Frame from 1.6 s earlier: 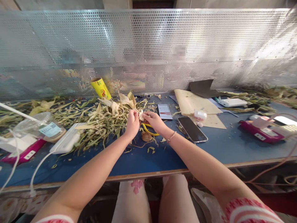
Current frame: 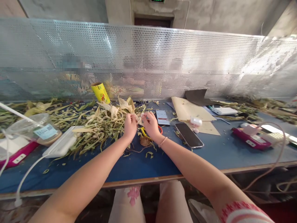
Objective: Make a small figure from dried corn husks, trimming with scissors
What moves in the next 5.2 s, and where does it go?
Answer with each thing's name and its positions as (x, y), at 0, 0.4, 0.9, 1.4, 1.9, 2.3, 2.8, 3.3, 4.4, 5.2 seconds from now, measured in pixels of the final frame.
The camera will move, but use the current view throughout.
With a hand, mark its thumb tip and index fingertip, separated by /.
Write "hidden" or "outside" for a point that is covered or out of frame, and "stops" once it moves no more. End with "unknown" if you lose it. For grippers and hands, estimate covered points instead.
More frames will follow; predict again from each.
small pale corn husk figure: (140, 120) (144, 120) (140, 120) (145, 118) (143, 120) (146, 121) (141, 119) (145, 119) (143, 118) (146, 120)
left hand: (135, 114)/(134, 118) (140, 117)/(140, 119) (134, 112)/(133, 115) (138, 114)/(137, 116) (137, 115)/(136, 117) (147, 117)/(144, 123) (139, 114)/(139, 120) (144, 117)/(143, 121) (140, 113)/(140, 119) (147, 120)/(148, 118)
right hand: (143, 116)/(141, 118) (149, 112)/(148, 116) (146, 114)/(144, 115) (154, 109)/(153, 112) (146, 113)/(148, 119) (148, 114)/(152, 119) (143, 117)/(145, 121) (146, 113)/(148, 118) (146, 112)/(149, 117) (147, 117)/(149, 120)

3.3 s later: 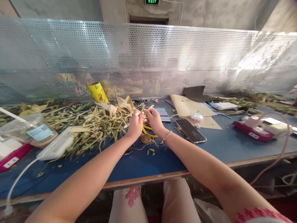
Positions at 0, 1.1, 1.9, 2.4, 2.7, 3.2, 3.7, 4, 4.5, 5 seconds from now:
right hand: (145, 109)/(148, 114) (145, 108)/(148, 113) (146, 114)/(149, 117) (144, 112)/(148, 116) (144, 112)/(146, 115) (144, 112)/(147, 116) (145, 111)/(146, 115) (145, 111)/(146, 113) (147, 109)/(147, 113) (140, 121)/(138, 119)

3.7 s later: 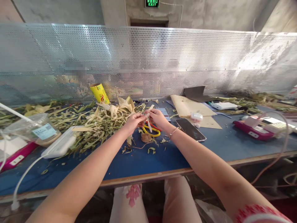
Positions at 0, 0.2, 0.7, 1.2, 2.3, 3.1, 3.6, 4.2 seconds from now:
small pale corn husk figure: (148, 116) (147, 116) (145, 117) (139, 116) (142, 117) (145, 114) (145, 115) (143, 117)
left hand: (147, 116)/(144, 119) (143, 110)/(141, 118) (145, 113)/(143, 116) (141, 111)/(138, 113) (142, 115)/(140, 115) (145, 114)/(143, 116) (144, 114)/(142, 118) (149, 121)/(148, 119)
right hand: (145, 111)/(147, 115) (145, 110)/(147, 113) (147, 108)/(148, 113) (141, 121)/(138, 119) (143, 117)/(142, 117) (147, 111)/(147, 113) (148, 110)/(149, 111) (144, 115)/(141, 115)

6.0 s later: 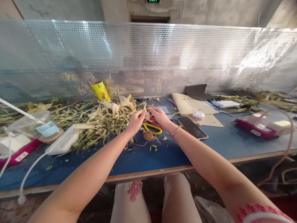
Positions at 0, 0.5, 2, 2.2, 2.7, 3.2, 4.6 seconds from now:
left hand: (147, 112)/(145, 119) (148, 113)/(146, 118) (145, 113)/(143, 111) (144, 113)/(142, 111) (143, 113)/(142, 111) (143, 114)/(144, 108) (142, 114)/(143, 112)
right hand: (148, 109)/(149, 115) (146, 110)/(146, 112) (151, 106)/(149, 108) (150, 108)/(148, 110) (146, 112)/(145, 111) (146, 113)/(144, 112) (146, 111)/(148, 108)

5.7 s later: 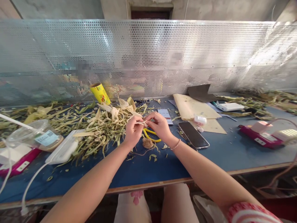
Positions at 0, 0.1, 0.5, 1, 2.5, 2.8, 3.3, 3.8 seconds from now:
right hand: (146, 121)/(146, 122) (146, 121)/(147, 123) (147, 123)/(148, 126) (147, 125)/(145, 125) (145, 121)/(146, 118) (145, 121)/(142, 117) (146, 118)/(147, 120) (148, 118)/(147, 119)

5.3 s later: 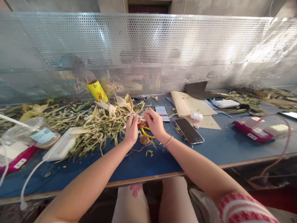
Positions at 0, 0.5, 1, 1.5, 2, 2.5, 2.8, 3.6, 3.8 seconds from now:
left hand: (138, 115)/(138, 121) (137, 114)/(136, 120) (137, 112)/(134, 119) (137, 113)/(136, 118) (136, 113)/(136, 118) (140, 115)/(139, 120) (139, 115)/(137, 120) (138, 114)/(135, 119) (133, 111)/(129, 118)

